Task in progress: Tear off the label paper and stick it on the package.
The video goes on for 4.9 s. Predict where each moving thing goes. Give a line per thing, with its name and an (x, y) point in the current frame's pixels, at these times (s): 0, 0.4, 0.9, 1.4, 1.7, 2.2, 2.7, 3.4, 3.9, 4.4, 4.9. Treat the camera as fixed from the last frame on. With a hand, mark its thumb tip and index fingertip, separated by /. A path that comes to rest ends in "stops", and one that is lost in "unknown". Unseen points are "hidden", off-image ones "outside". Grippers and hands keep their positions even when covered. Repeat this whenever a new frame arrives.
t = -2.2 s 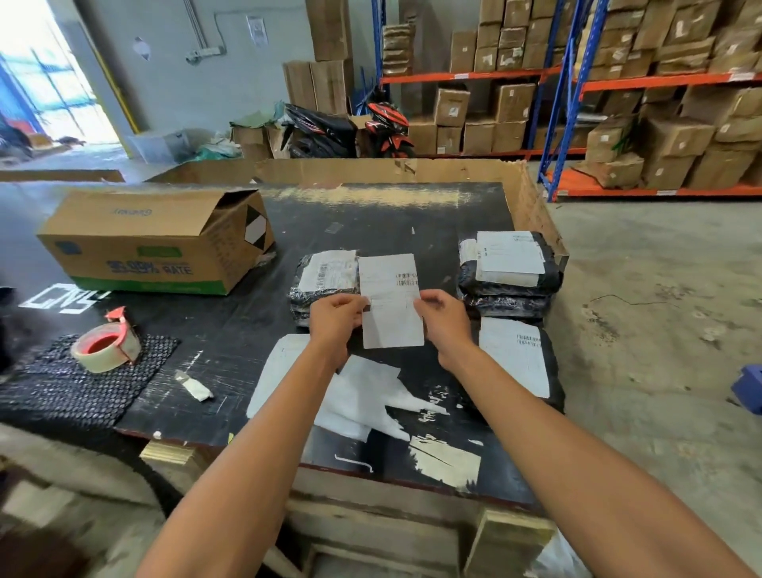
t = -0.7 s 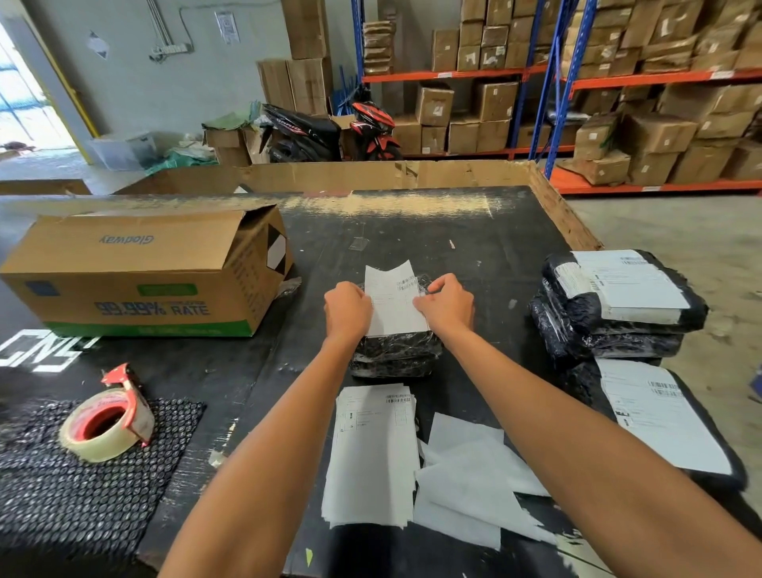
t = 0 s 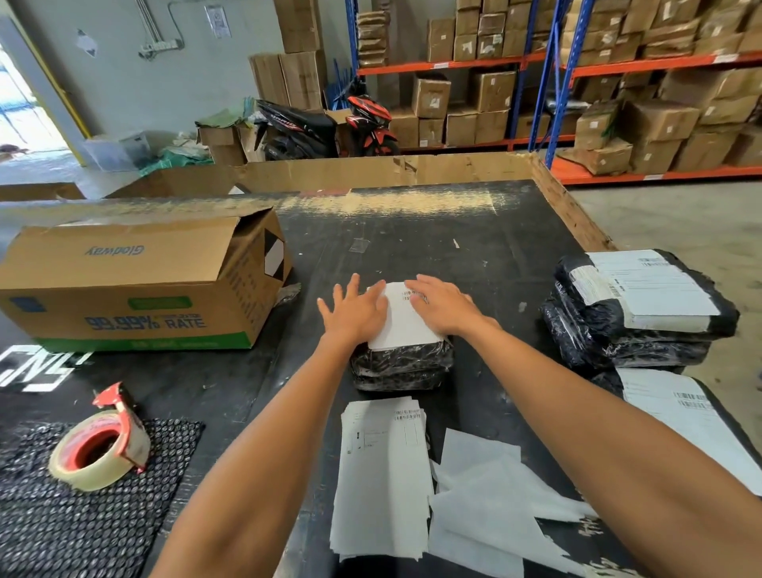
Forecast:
white shipping label: (400, 316) (399, 316) (399, 316) (405, 318) (463, 299) (590, 397) (675, 396) (721, 415) stops
large black plastic-wrapped package: (401, 329) (401, 329) (402, 330) (411, 334) (466, 313) (598, 418) (683, 423) (707, 425) stops
white shipping label: (382, 477) (382, 477) (382, 477) (382, 477) (382, 477) (382, 477) (382, 477) (382, 477) (382, 477) (420, 447) (490, 412)
left hand: (381, 296)/(381, 282) (372, 293)/(369, 281) (366, 305)/(361, 288) (373, 314)/(371, 295) (402, 345)/(397, 324) (445, 380)/(425, 345) (444, 392)/(419, 347) (440, 393)/(428, 355) (374, 425)/(387, 409) (380, 424)/(378, 402) (488, 389)/(479, 374)
right hand: (413, 293)/(407, 282) (405, 297)/(420, 278) (420, 309)/(443, 312) (433, 301)/(447, 317) (494, 281)/(489, 300) (630, 371)/(609, 384) (741, 387)/(689, 386) (637, 378)/(624, 363) (411, 436)/(441, 465) (448, 421)/(463, 424) (514, 404)/(505, 392)

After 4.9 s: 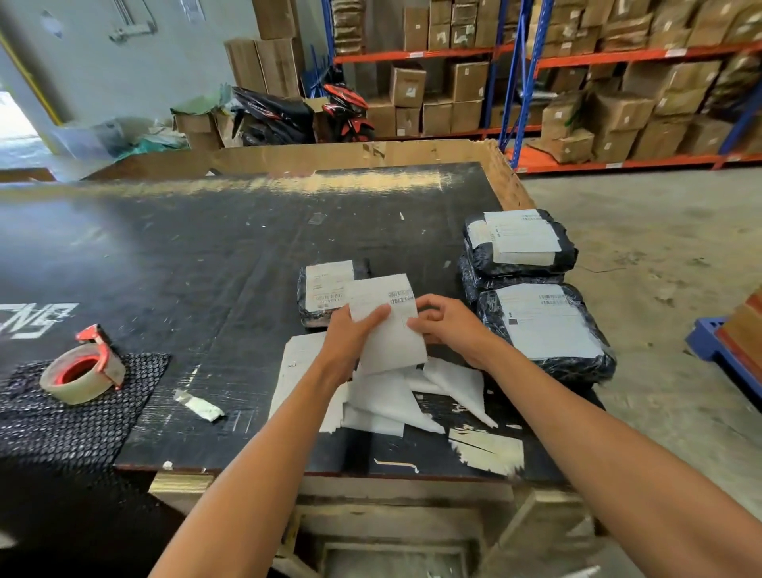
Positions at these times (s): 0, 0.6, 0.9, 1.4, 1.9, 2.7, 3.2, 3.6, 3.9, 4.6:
white shipping label: (386, 323) (389, 315) (387, 315) (388, 315) (405, 316) (437, 303) (436, 307) (436, 297) (434, 307) (427, 275)
left hand: (386, 307)/(384, 300) (393, 304)/(391, 293) (392, 303)/(391, 291) (393, 302)/(391, 290) (413, 306)/(392, 285) (412, 289)/(418, 288) (414, 287)/(417, 286) (414, 285)/(418, 284) (421, 273)/(422, 273) (393, 271)/(394, 268)
right hand: (409, 320)/(404, 313) (427, 300)/(420, 300) (422, 299)/(418, 305) (422, 300)/(417, 305) (420, 299)/(416, 308) (424, 296)/(421, 302) (418, 275)/(420, 277) (429, 270)/(430, 279) (417, 276)/(426, 276) (435, 264)/(435, 266)

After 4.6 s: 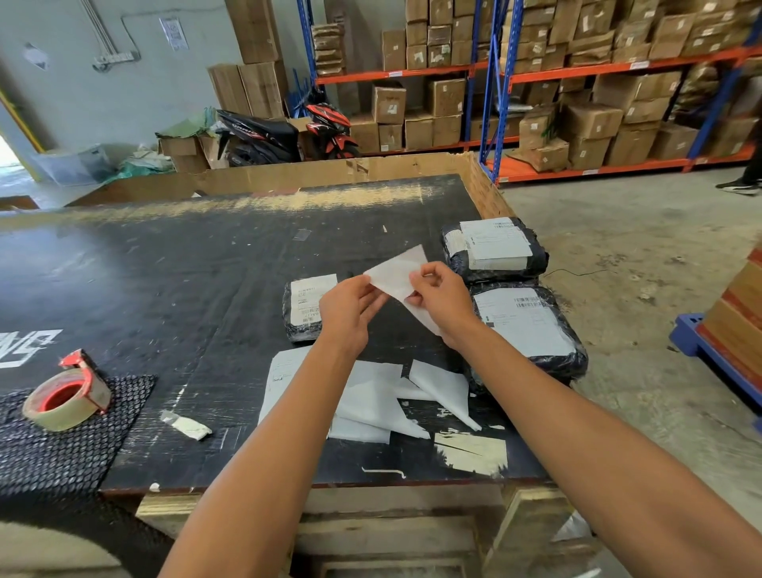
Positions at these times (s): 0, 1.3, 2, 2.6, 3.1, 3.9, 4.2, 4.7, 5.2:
white shipping label: (404, 285) (312, 311) (371, 299) (361, 302) (319, 284) (315, 281) (318, 293) (317, 294) (324, 301)
white label backing sheet: hidden (399, 358) (426, 398) stops
left hand: (371, 283)/(372, 280) (274, 308)/(281, 314) (314, 272)/(338, 271) (339, 316)/(340, 319) (294, 293)/(297, 290) (290, 298)/(292, 294) (293, 305)/(297, 303) (300, 304)/(292, 296) (314, 290)/(315, 278)
right hand: (412, 274)/(412, 276) (414, 333)/(410, 338) (402, 288)/(397, 289) (387, 300)/(385, 304) (343, 285)/(359, 269) (340, 280)/(346, 270) (340, 291)/(347, 280) (340, 294)/(347, 283) (334, 285)/(330, 280)

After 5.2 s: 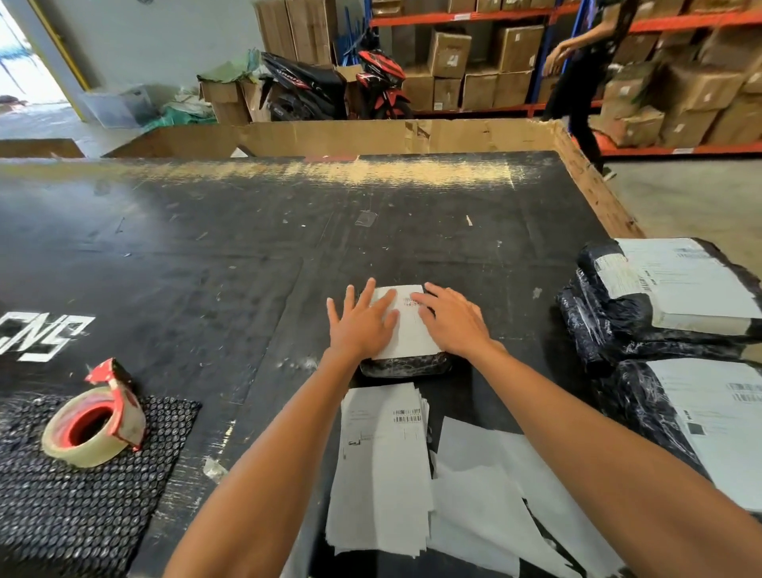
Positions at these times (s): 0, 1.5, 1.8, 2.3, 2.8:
small black plastic-wrapped package: (405, 333) (526, 291) (694, 348) outside outside
white shipping label: (404, 322) (492, 276) (603, 299) (759, 404) (732, 390)
left hand: (394, 309)/(393, 289) (439, 356)/(439, 357) (509, 400)/(466, 362) (502, 401)/(466, 371) (505, 413)/(492, 401)
right hand: (421, 304)/(411, 294) (521, 250)/(559, 244) (666, 264)/(630, 277) outside outside

